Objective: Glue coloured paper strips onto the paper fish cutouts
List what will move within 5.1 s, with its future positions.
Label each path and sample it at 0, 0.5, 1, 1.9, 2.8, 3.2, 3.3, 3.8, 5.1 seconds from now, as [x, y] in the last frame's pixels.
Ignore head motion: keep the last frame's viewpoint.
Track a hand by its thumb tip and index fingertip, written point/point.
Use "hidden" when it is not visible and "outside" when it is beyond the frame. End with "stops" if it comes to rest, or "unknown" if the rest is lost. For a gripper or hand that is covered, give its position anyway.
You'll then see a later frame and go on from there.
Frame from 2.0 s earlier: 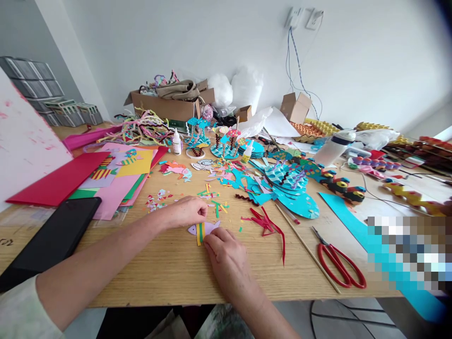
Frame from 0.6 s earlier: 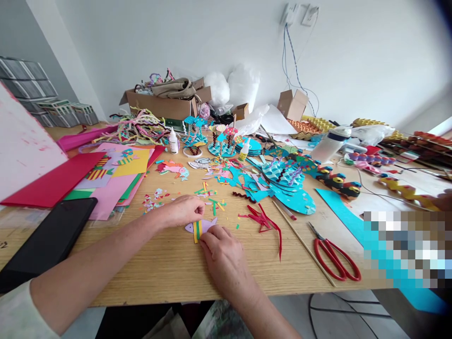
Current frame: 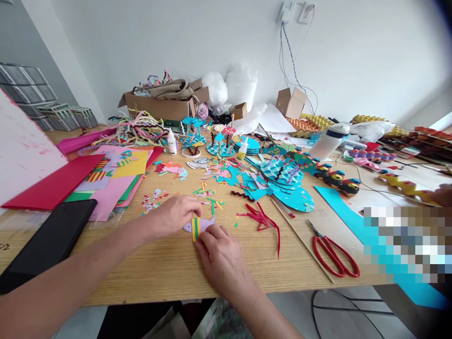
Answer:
thin wooden stick: [302, 240] [302, 240] [298, 233] [240, 285] [210, 195] [207, 196] [205, 195] [201, 187] [201, 188]
left hand: [192, 212]/[199, 219] [189, 232]/[201, 244] [182, 218]/[194, 227] [219, 246]/[219, 252] [186, 243]/[199, 238] [189, 241]/[203, 237] [191, 242]/[203, 236] [193, 243]/[201, 239] [192, 245]/[202, 240]
right hand: [200, 240]/[199, 246] [211, 248]/[210, 250] [298, 228]/[290, 225] [234, 274]/[217, 270] [202, 209]/[200, 218] [199, 213]/[199, 219] [199, 211]/[198, 218] [196, 203]/[196, 211] [198, 201]/[197, 208]

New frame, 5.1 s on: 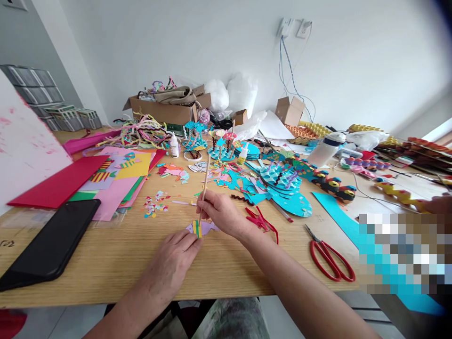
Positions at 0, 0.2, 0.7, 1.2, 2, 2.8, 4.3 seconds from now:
thin wooden stick: [204, 190] [209, 185] [237, 198] [232, 208] [221, 220] [223, 228] [305, 260]
left hand: [194, 246]/[203, 242] [193, 246]/[203, 242] [184, 223]/[203, 218] [196, 215]/[206, 214] [191, 221]/[205, 220] [190, 223]/[203, 221] [184, 205]/[194, 200]
right hand: [200, 203]/[199, 210] [202, 199]/[201, 206] [217, 209]/[214, 217] [215, 215]/[211, 222] [209, 224]/[203, 233] [208, 231]/[203, 242] [291, 239]/[272, 231]

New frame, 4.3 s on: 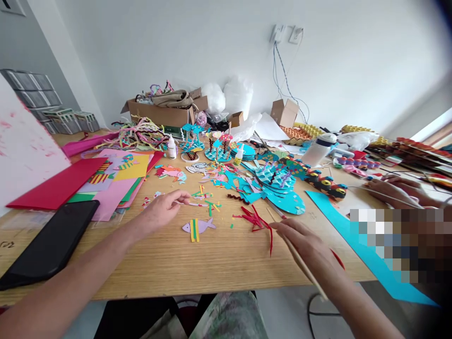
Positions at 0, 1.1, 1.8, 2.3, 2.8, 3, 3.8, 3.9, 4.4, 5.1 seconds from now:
thin wooden stick: [295, 252] [295, 242] stops
green paper strip: hidden [210, 207] [209, 207] [204, 199] [207, 206] [208, 209] [207, 217] [207, 218] [202, 223] [202, 223]
left hand: [181, 204]/[191, 200] [181, 206]/[189, 207] [181, 206]/[190, 208] [200, 200]/[201, 196] [209, 205]/[206, 209] [209, 202]/[204, 207] [211, 210]/[205, 217] [209, 213]/[204, 219] [201, 215]/[201, 219] [199, 214]/[200, 218]
right hand: [283, 235]/[265, 228] [218, 202]/[214, 202] [217, 201]/[213, 202] [209, 203]/[207, 202] [209, 212]/[210, 209] [212, 215]/[214, 213] [215, 224]/[211, 227] [214, 225]/[210, 229] [207, 231]/[204, 234] [207, 230]/[204, 233]

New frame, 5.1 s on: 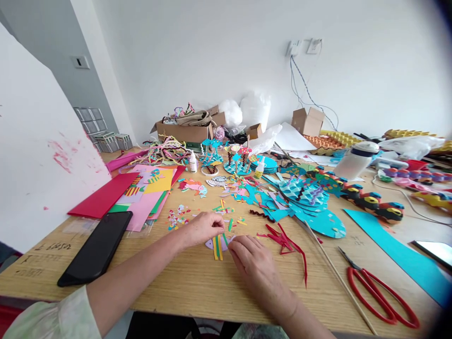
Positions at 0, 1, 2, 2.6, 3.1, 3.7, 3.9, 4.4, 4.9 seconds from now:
right hand: [231, 249]/[227, 251] [232, 251]/[227, 253] [225, 252]/[224, 258] [224, 251]/[223, 258] [224, 251]/[223, 258] [224, 253]/[222, 256] [225, 253]/[222, 256] [224, 253]/[221, 256] [225, 260]/[223, 264]

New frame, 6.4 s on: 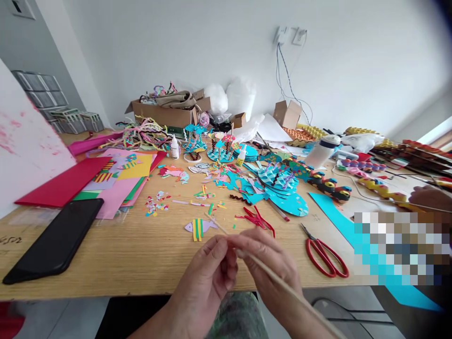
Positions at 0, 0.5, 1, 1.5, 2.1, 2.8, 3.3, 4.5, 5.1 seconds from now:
thin wooden stick: [263, 266] [225, 197] [216, 199] [206, 189] [206, 188] [210, 184] [231, 199] [219, 201] [216, 211]
left hand: [226, 245]/[233, 253] [191, 241]/[203, 237] [198, 241]/[204, 236] [199, 241]/[203, 236] [198, 240]/[203, 237] [193, 242]/[204, 240] [188, 218]/[205, 214] [194, 217]/[202, 220] [194, 219]/[204, 222]
right hand: [242, 247]/[230, 238] [213, 206]/[207, 214] [206, 212]/[206, 220] [202, 201]/[202, 206] [202, 202]/[201, 207] [204, 198]/[203, 203] [217, 206]/[214, 214] [207, 211]/[205, 220] [206, 217]/[203, 227]

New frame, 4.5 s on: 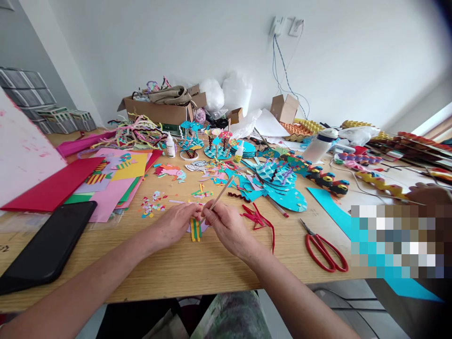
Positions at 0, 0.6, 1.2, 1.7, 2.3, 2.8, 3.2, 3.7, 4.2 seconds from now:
thin wooden stick: [217, 200] [213, 210] [214, 218] [215, 219] [216, 221] [265, 248] [303, 249] [299, 244] [296, 229]
left hand: [192, 217]/[200, 220] [191, 219]/[202, 221] [189, 221]/[202, 221] [190, 220]/[202, 222] [190, 220]/[202, 220] [186, 220]/[201, 216] [184, 211]/[195, 206] [187, 200]/[190, 200] [198, 187]/[201, 186]
right hand: [205, 211]/[202, 220] [203, 217]/[201, 228] [203, 224]/[203, 237] [204, 223]/[202, 237] [204, 225]/[203, 239] [227, 236]/[220, 246] [297, 234]/[278, 223] [299, 233]/[278, 225] [261, 249]/[246, 249]

